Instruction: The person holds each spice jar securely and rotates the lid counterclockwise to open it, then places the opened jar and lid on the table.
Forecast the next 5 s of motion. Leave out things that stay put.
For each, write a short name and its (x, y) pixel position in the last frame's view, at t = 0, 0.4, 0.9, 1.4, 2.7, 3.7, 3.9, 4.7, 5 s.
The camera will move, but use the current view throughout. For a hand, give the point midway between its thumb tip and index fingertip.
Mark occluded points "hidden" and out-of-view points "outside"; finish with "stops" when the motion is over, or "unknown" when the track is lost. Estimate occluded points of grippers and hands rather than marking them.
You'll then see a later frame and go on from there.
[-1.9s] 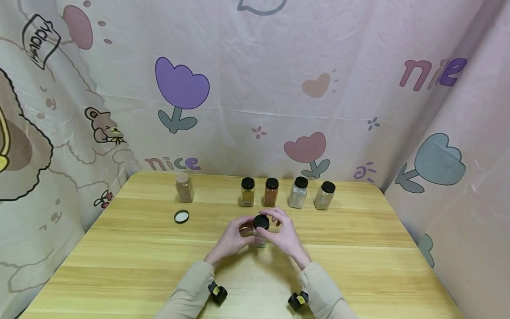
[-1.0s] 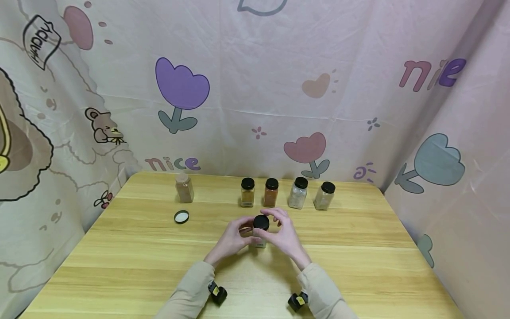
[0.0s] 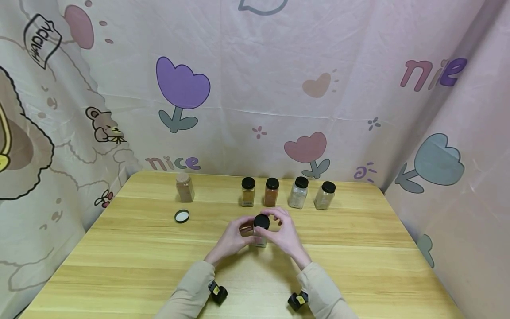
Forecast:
glass jar of gray-beige spice: (261, 237) (261, 237) (261, 237) (260, 236) (260, 235) (259, 232) (258, 231) (237, 220) (230, 215)
black screw lid with white liner: (261, 221) (262, 221) (261, 221) (261, 221) (261, 221) (267, 214) (270, 214) (261, 221) (256, 224)
left hand: (256, 231) (256, 231) (256, 231) (256, 232) (255, 231) (255, 231) (253, 230) (232, 219) (223, 212)
right hand: (253, 223) (253, 222) (252, 222) (251, 223) (253, 223) (263, 210) (264, 210) (257, 219) (251, 220)

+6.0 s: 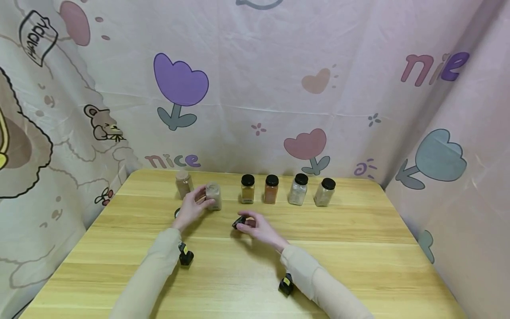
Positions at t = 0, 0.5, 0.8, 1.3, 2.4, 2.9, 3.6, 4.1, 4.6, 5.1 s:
glass jar of gray-beige spice: (214, 197) (212, 191) (212, 189) stops
black screw lid with white liner: (239, 222) (227, 217) (223, 214) (216, 211) (209, 211) stops
left hand: (205, 194) (203, 187) (203, 184) (202, 182) (189, 184) (189, 184) (193, 188) (217, 192) (232, 187) (240, 186)
right hand: (232, 222) (219, 217) (215, 214) (208, 211) (203, 209) (212, 209) (244, 216) (262, 212) stops

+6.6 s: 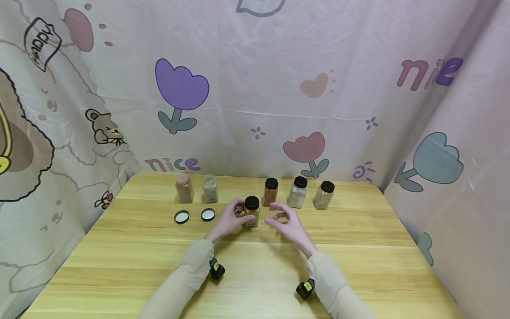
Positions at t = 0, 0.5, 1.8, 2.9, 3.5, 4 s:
glass jar of yellow-brown spice: (252, 215) (257, 229) (262, 234) stops
black screw lid: (252, 203) (258, 215) (262, 219) stops
left hand: (246, 211) (253, 225) (257, 231) stops
right hand: (263, 214) (262, 218) (254, 221) stops

